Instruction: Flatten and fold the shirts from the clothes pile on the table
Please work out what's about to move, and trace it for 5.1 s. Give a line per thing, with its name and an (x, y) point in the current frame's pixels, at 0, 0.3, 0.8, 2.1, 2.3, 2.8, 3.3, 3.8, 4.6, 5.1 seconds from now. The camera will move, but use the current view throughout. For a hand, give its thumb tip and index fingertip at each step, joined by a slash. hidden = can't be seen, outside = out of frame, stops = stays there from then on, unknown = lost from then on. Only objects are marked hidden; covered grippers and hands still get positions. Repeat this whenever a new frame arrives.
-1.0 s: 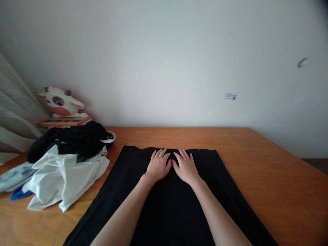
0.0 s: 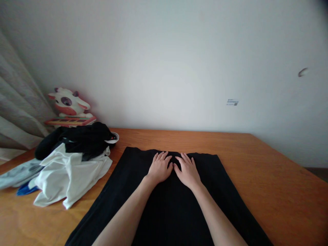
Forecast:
left hand: (171, 163)/(171, 156) (171, 163)/(171, 156) (171, 163)/(171, 156) (176, 166)/(177, 159) (197, 188)/(193, 172) (201, 195)/(201, 181) outside/(241, 234) outside outside/(234, 217) outside/(234, 218)
right hand: (176, 164)/(176, 157) (176, 164)/(176, 157) (185, 174)/(184, 163) (201, 183)/(202, 170) (204, 182)/(204, 170) (224, 194)/(226, 197) (229, 193)/(234, 197) (217, 192)/(217, 192) (252, 233)/(259, 233) (240, 209)/(243, 209)

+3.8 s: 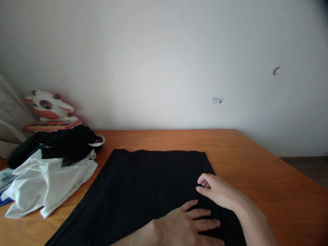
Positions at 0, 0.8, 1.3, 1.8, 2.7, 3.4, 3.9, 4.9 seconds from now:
left hand: outside (210, 240)/(211, 210) (209, 241)/(211, 210) (171, 172)/(174, 169) (147, 182)/(150, 167) (142, 179)/(143, 165) (127, 168)/(124, 156) (122, 196)/(130, 179)
right hand: (199, 187)/(199, 188) (230, 223)/(236, 222) (220, 201)/(223, 202) (181, 182)/(182, 174) (176, 190)/(179, 176) (157, 202)/(157, 186) (154, 201)/(155, 184) (154, 201)/(155, 185)

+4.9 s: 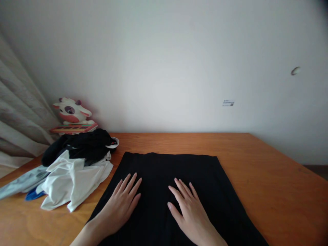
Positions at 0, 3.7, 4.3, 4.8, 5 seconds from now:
plain black garment: (168, 196) (231, 188) (230, 185) stops
left hand: (137, 196)/(144, 180) (160, 156)/(163, 154) (161, 166)/(163, 168) stops
right hand: (169, 203)/(168, 187) (231, 215)/(238, 228) (218, 164)/(218, 170) stops

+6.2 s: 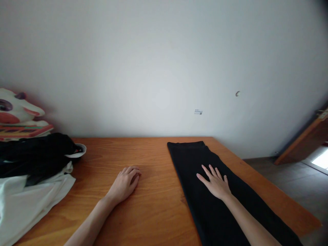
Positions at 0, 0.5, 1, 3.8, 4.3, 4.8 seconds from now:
plain black garment: (219, 187) (215, 169) (218, 169) stops
black shirt with white hem and red logo: (36, 155) (36, 155) (36, 155) (36, 155) (33, 155) (126, 179)
left hand: (138, 175)/(140, 176) (138, 175)/(141, 175) (139, 175)/(141, 175) (54, 159)/(37, 139) (28, 130)/(29, 133) (127, 144)/(133, 143)
right hand: (198, 175)/(203, 166) (199, 163)/(204, 157) (207, 162)/(208, 161) unknown

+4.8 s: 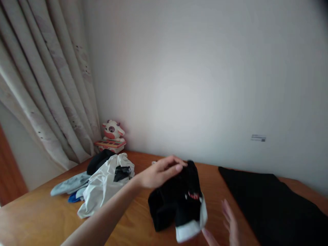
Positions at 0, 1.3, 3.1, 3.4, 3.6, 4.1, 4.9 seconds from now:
black shirt with white hem and red logo: (178, 197) (191, 210) (192, 212) (196, 218) (195, 219) (196, 213) (184, 212)
left hand: (180, 165)/(183, 165) (157, 188)/(163, 188) (150, 183)/(154, 178) (163, 190)/(155, 178) (177, 221)/(183, 205) (175, 205)/(175, 198) (173, 207)/(172, 192)

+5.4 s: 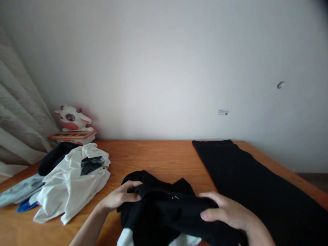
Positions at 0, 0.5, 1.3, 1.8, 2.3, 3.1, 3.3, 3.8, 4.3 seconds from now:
black shirt with white hem and red logo: (164, 212) (171, 168) (167, 166) (166, 176) (167, 180) (166, 177) (165, 176) (165, 181) (167, 189)
left hand: (143, 197)/(142, 198) (139, 150)/(135, 145) (134, 169)/(136, 166) (157, 193)/(153, 171) (127, 170)/(130, 172) (151, 196)/(155, 181) (144, 184)/(150, 176) (156, 196)/(157, 186) (156, 189)/(160, 192)
right hand: (204, 212)/(199, 197) (197, 172)/(204, 158) (189, 177)/(191, 178) (182, 189)/(190, 193) (192, 185)/(195, 180) (195, 193)/(188, 180) (200, 184)/(192, 173) (192, 198)/(183, 174) (198, 211)/(200, 213)

